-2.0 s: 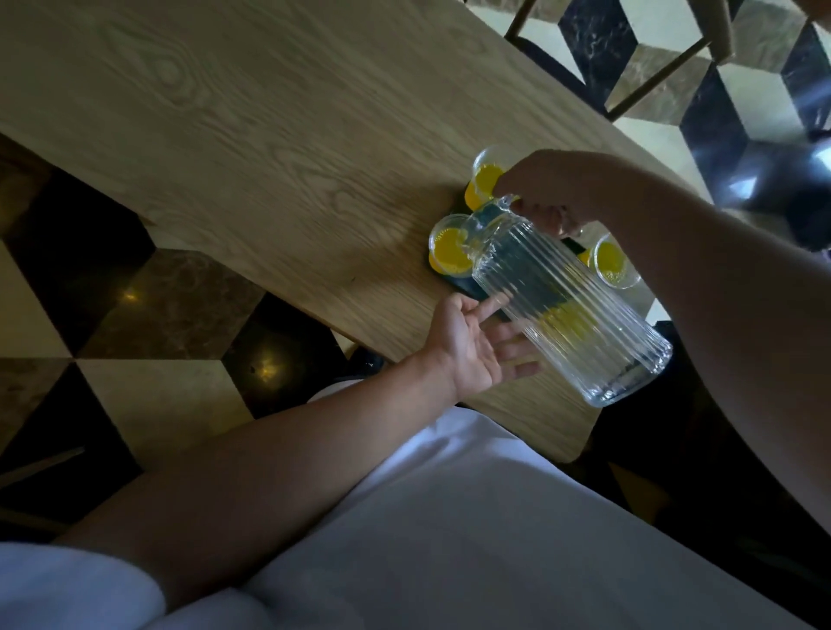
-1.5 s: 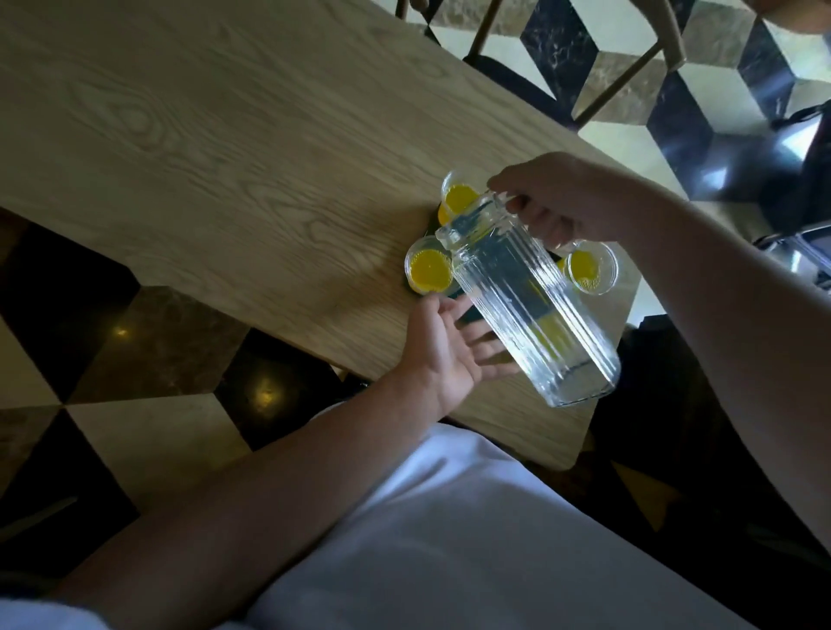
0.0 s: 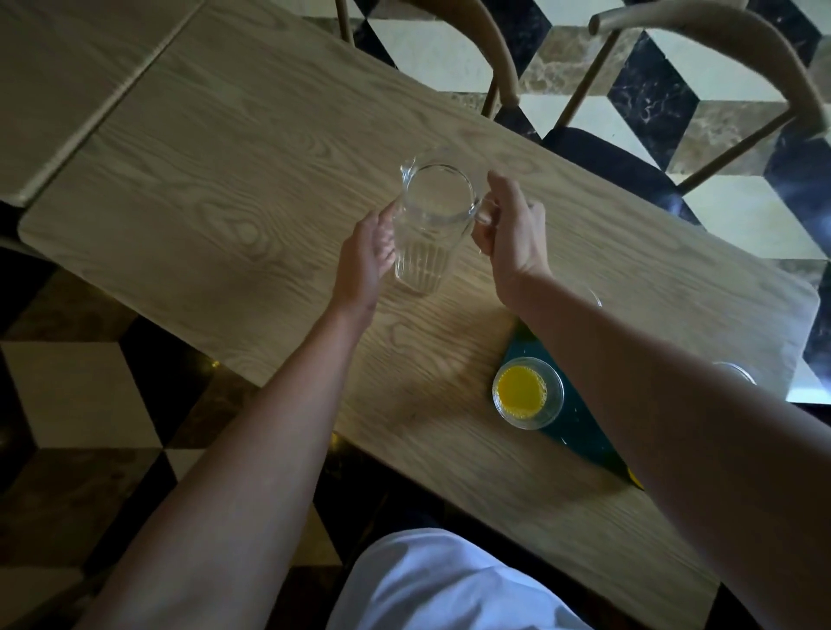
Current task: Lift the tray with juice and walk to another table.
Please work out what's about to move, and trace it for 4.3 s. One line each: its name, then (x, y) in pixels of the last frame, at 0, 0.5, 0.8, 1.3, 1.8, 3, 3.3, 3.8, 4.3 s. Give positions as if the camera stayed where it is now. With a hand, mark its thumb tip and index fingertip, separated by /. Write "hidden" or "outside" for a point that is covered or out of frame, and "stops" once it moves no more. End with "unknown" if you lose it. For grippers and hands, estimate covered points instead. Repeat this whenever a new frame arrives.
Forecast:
clear ribbed glass pitcher: (431, 223) (432, 221) (430, 221) (450, 234) stops
dark green tray with four cups of juice: (579, 416) (579, 416) (579, 416) (579, 416) (579, 416) (596, 393) (594, 394) (598, 398) (634, 393)
left hand: (376, 217)/(401, 207) (372, 221)/(397, 213) (363, 215)/(396, 209) (644, 301)/(658, 298) (575, 403)/(584, 399) (511, 353)/(492, 311) (512, 352)/(503, 318) (516, 355)/(521, 325) (531, 343)/(542, 312)
right hand: (490, 180)/(503, 215) (482, 202)/(495, 226) (490, 193)/(485, 218) (830, 353)/outside (771, 510)/(761, 491) (673, 440)/(679, 423) (673, 443)/(676, 425) (675, 450)/(678, 434) (732, 452)/(734, 428)

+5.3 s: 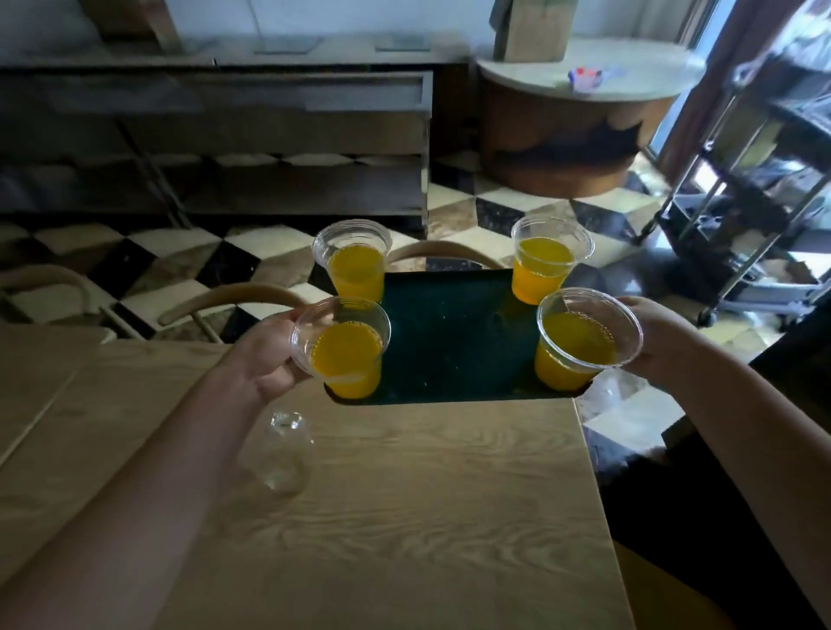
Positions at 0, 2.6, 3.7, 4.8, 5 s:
dark green tray with four cups of juice: (454, 335) outside hidden hidden hidden
left hand: (332, 316)/(341, 311) outside unknown
right hand: (569, 321)/(568, 322) (287, 59)/(272, 52) unknown

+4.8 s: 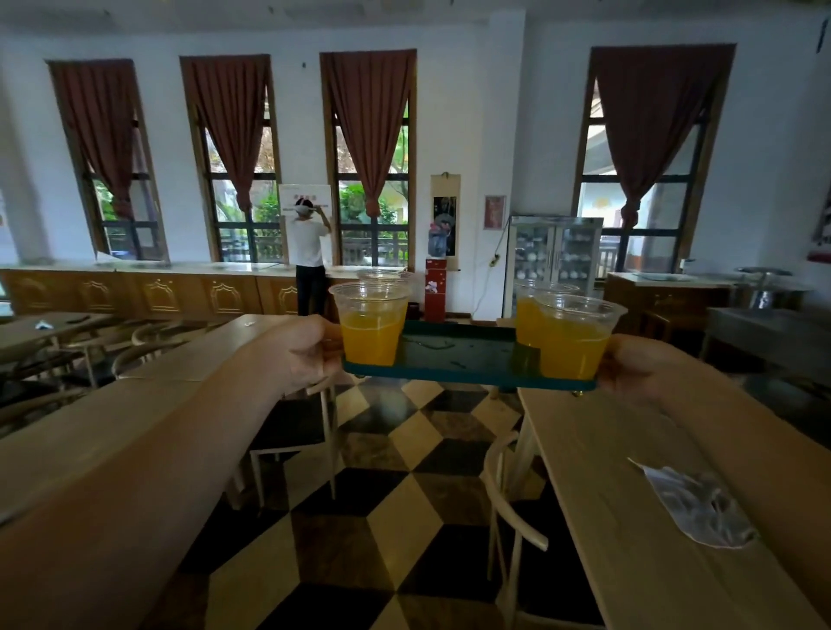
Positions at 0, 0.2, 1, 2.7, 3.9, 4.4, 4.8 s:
dark green tray with four cups of juice: (465, 355) (458, 332) (425, 292) (490, 281) (545, 286) (554, 307) (561, 323)
left hand: (346, 339)/(356, 331) (360, 324)/(367, 318) (372, 286)/(376, 282) (461, 280)/(463, 277) (538, 283)/(538, 284) unknown
right hand: (577, 346)/(569, 342) (550, 323)/(544, 322) (476, 284)/(472, 282) (515, 282)/(515, 279) (551, 279)/(560, 289) unknown

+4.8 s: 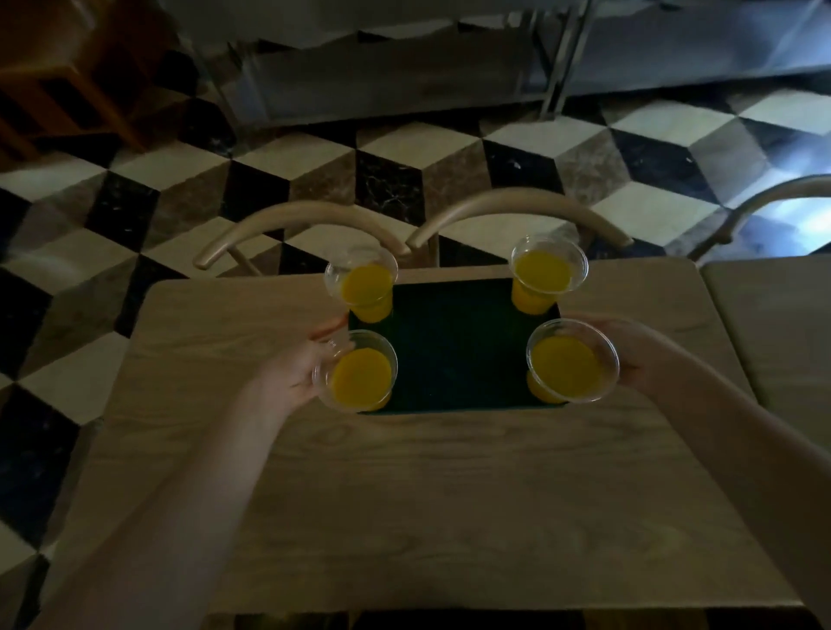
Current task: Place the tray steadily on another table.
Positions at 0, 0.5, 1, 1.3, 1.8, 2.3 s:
dark green tray with four cups of juice: (457, 344) (465, 383) (458, 407) (457, 415) (451, 423) (450, 423)
left hand: (346, 353)/(346, 336) (379, 385)/(377, 361) (377, 411)/(377, 389) (376, 426)/(375, 405) (372, 428)/(371, 404) (370, 431)/(367, 408)

